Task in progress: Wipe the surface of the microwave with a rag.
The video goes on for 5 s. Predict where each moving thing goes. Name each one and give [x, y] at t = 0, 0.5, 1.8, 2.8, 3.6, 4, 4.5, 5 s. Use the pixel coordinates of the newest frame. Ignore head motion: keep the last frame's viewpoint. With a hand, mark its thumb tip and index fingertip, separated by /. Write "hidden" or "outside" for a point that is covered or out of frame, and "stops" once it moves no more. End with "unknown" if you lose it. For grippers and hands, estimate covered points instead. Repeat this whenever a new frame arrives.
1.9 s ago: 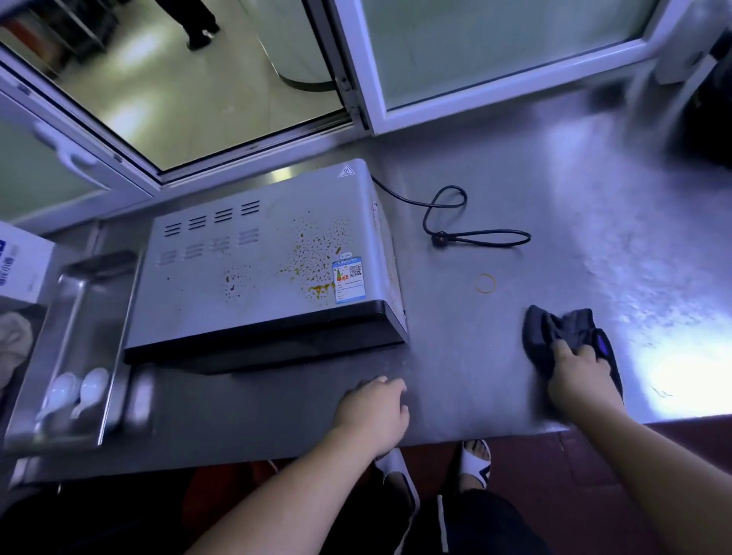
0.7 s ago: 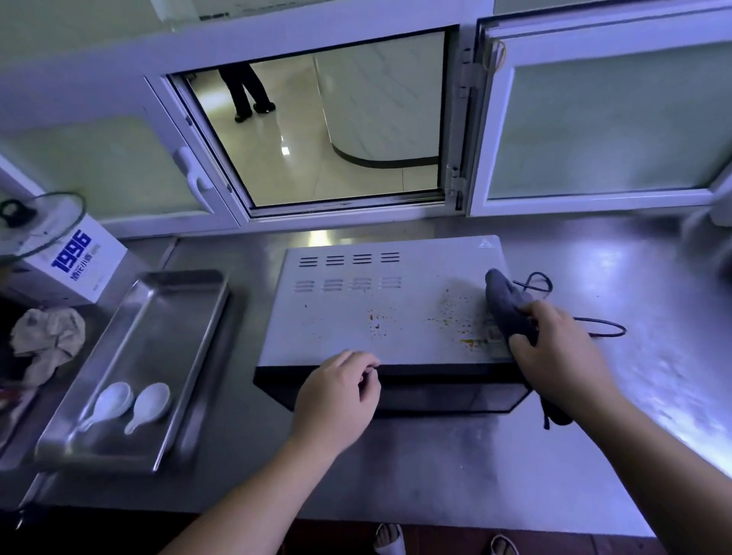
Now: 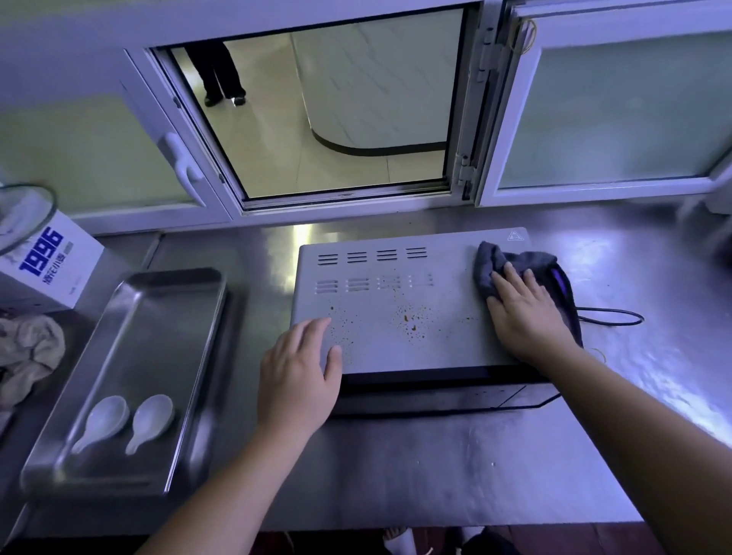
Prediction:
dark grey and purple rag: [528, 280] [501, 322] [443, 288] [387, 317] [512, 285] [406, 273] [435, 286] [357, 260]
left hand: [332, 349]/[323, 325] [349, 326]/[334, 302] [335, 332]/[318, 312] [299, 335]/[289, 320] [292, 330]/[286, 313] [287, 343]/[279, 326] [281, 345]/[273, 328] [257, 355]/[253, 338]
right hand: [491, 297]/[495, 273] [501, 362]/[475, 336] [441, 322]/[416, 300] [363, 355]/[363, 318] [486, 308]/[493, 279] [378, 295]/[383, 266] [428, 312]/[426, 288] [332, 272]/[340, 246]

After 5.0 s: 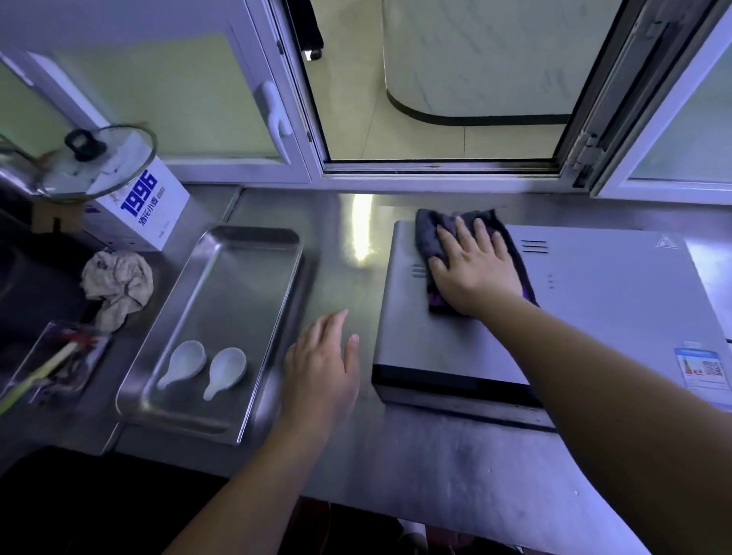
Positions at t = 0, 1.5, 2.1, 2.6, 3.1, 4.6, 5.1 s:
dark grey and purple rag: [463, 246] [407, 286] [516, 252] [649, 331] [646, 340] [596, 455] [663, 435]
left hand: [350, 336]/[342, 315] [343, 329]/[336, 303] [374, 331]/[368, 305] [427, 326]/[421, 302] [482, 322]/[473, 291] [463, 332]/[457, 295] [464, 333]/[459, 295]
right hand: [435, 256]/[443, 227] [375, 297]/[370, 269] [494, 257]/[499, 228] [605, 338]/[636, 309] [625, 358]/[628, 315] [617, 471]/[629, 453] [662, 443]/[712, 426]

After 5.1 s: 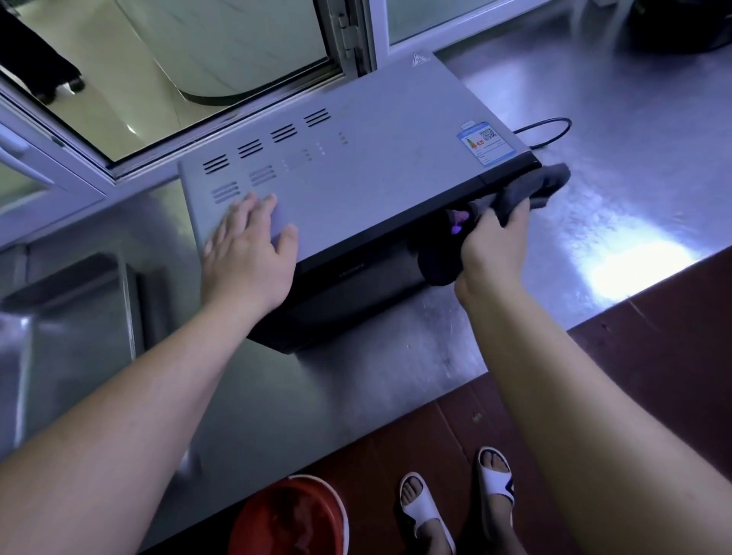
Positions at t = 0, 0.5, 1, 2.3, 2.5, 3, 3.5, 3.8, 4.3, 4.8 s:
dark grey and purple rag: [486, 212] [415, 248] [477, 224] [502, 217] [444, 263] [410, 245] [423, 249] [396, 285] [350, 269] [361, 293]
right hand: [487, 217]/[510, 181] [371, 283]/[404, 254] [439, 250]/[475, 222] [500, 222]/[526, 210] [452, 261]/[452, 256] [402, 247]/[418, 234] [409, 261]/[438, 257] [398, 285]/[414, 281] [356, 270]/[376, 260] [368, 295]/[385, 292]

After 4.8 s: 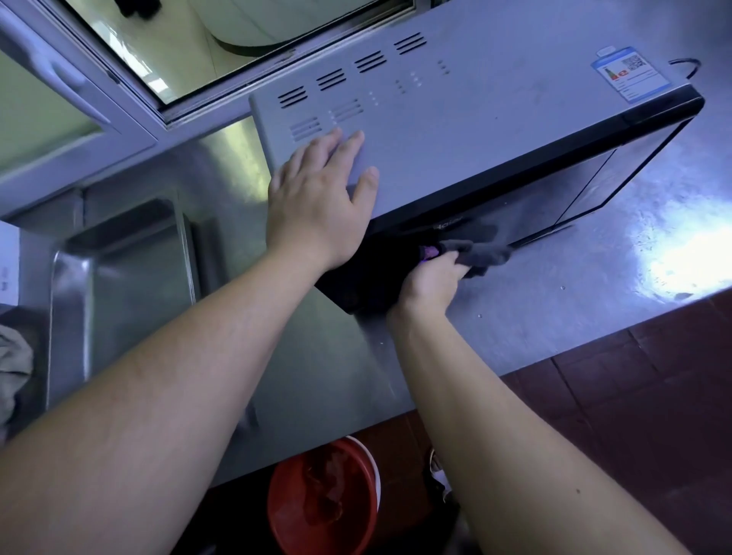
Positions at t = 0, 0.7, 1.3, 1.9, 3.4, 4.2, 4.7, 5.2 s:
dark grey and purple rag: [440, 254] [356, 263] [346, 286] [354, 310] [616, 213] [718, 103] [696, 128] [620, 171]
left hand: [367, 168]/[354, 131] [362, 170]/[354, 133] [356, 168]/[350, 127] [358, 171]/[350, 129] [360, 176]/[349, 135] [519, 81]/[468, 81] [594, 30]/[555, 11] [595, 32]/[558, 9]
right hand: [453, 256]/[466, 255] [378, 246]/[367, 227] [335, 284]/[361, 277] [383, 288]/[383, 276] [643, 194]/[637, 176] [728, 82]/[710, 88] [700, 115]/[686, 109] [619, 168]/[596, 164]

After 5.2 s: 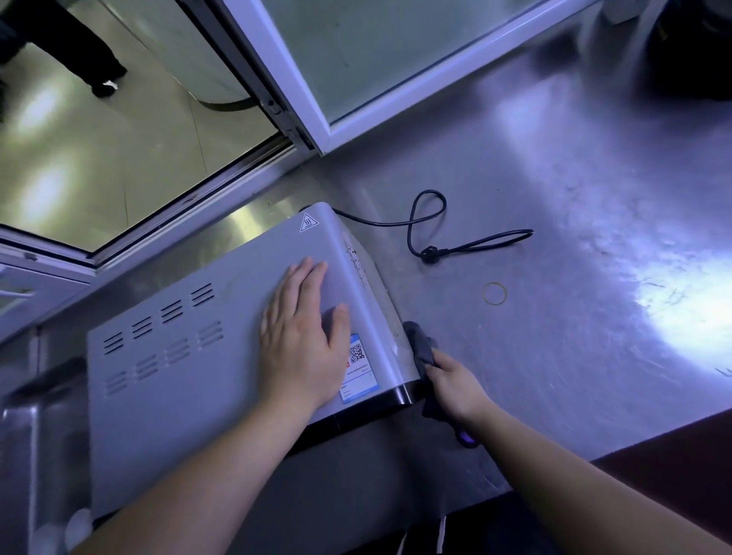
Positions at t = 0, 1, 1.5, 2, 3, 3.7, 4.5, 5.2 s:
dark grey and purple rag: [430, 372] [387, 297] [417, 346] [403, 338] [401, 313] [351, 226] [395, 301] [375, 303]
right hand: [430, 368]/[410, 363] [396, 310]/[374, 291] [415, 341]/[402, 322] [408, 357]/[385, 327] [403, 306]/[388, 289] [355, 230]/[340, 211] [394, 294]/[389, 283] [374, 321]/[353, 303]

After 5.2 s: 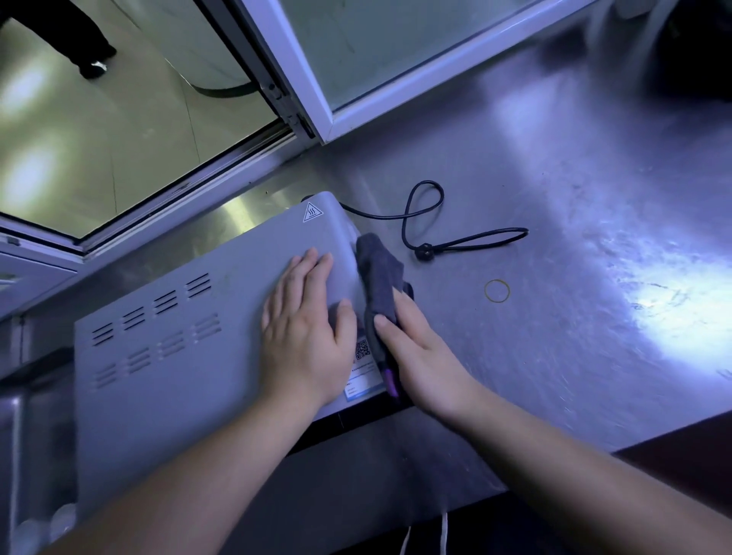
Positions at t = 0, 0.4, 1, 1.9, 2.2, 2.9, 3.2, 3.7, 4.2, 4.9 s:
dark grey and purple rag: [382, 298] [368, 265] [406, 386] [321, 207] [324, 214] [385, 379] [349, 485] [373, 504] [386, 379] [364, 471]
silver microwave with black door: [229, 349] [229, 349] [229, 349] [259, 357] [263, 353] [253, 354] [225, 373] [222, 363] stops
left hand: [338, 302]/[322, 260] [337, 302]/[322, 258] [337, 303]/[322, 258] [194, 480]/[122, 488] [212, 452]/[152, 471] [156, 353]/[122, 340] [151, 334]/[122, 301] [180, 314]/[166, 281] [267, 298]/[255, 261] [265, 297]/[256, 261]
right hand: [381, 316]/[360, 297] [366, 269]/[351, 250] [401, 371]/[384, 374] [304, 193]/[319, 196] [305, 199]/[316, 199] [385, 362]/[388, 370] [342, 530]/[346, 515] [368, 469]/[353, 454] [388, 381]/[402, 383] [357, 442]/[339, 436]

